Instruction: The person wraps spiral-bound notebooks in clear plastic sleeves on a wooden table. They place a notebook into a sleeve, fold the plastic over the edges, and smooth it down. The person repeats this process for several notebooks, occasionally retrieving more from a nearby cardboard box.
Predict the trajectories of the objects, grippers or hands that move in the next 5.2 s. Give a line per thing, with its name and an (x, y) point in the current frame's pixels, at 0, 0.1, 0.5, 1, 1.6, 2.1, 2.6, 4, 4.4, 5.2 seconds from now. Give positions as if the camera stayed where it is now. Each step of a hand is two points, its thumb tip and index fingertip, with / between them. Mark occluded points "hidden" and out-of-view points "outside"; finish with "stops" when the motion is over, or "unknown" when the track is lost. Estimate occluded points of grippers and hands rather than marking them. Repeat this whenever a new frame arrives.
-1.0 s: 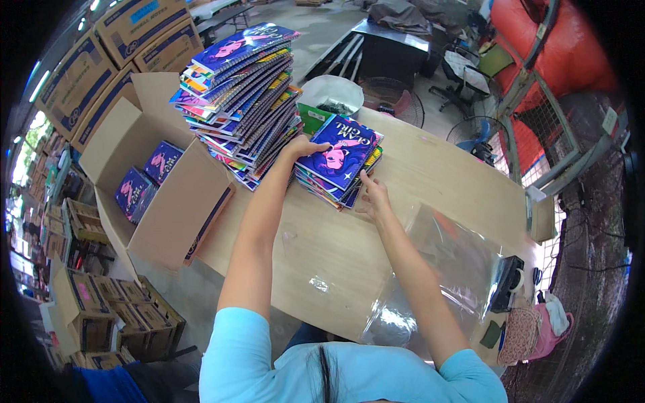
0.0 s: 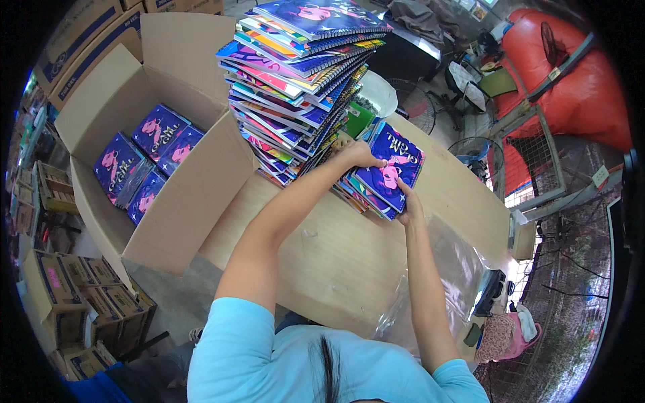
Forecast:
bundle of spiral notebooks: (389, 167) (391, 169) (411, 218) (465, 328) (464, 315) (447, 317) (448, 312) (442, 297) (447, 297) (447, 297)
clear plastic sheet: (441, 292) (441, 292) (441, 292) (441, 292) (441, 292) (441, 292) (441, 292) (441, 292) (441, 299) (453, 319)
left hand: (385, 167)/(360, 153) (387, 169)/(361, 154) (400, 236)/(396, 194) (455, 338)/(466, 310) (454, 330)/(455, 287) (440, 328)/(443, 296) (428, 311)/(424, 307) (420, 304)/(420, 307) (399, 336)/(399, 335) (422, 337)/(418, 329)
right hand: (399, 177)/(389, 177) (400, 178)/(391, 179) (423, 240)/(415, 231) (481, 340)/(478, 317) (463, 335)/(475, 307) (455, 322)/(455, 314) (460, 286)/(458, 284) (439, 277)/(446, 273) (441, 331)/(445, 324) (427, 351)/(436, 347)

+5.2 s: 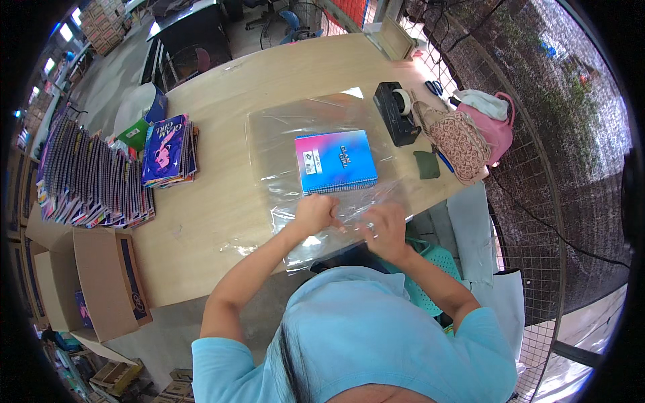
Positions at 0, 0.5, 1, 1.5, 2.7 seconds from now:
clear plastic sheet: (324, 181) (334, 173) (336, 165) (330, 160) (318, 156)
left hand: (341, 220)/(329, 217) (346, 216)/(341, 211) (340, 190)/(338, 171) (362, 214)/(361, 181) (367, 205)/(362, 179)
right hand: (356, 231)/(360, 220) (359, 224)/(354, 208) (390, 149)/(394, 148) (338, 125)/(335, 121) (332, 114)/(329, 108)

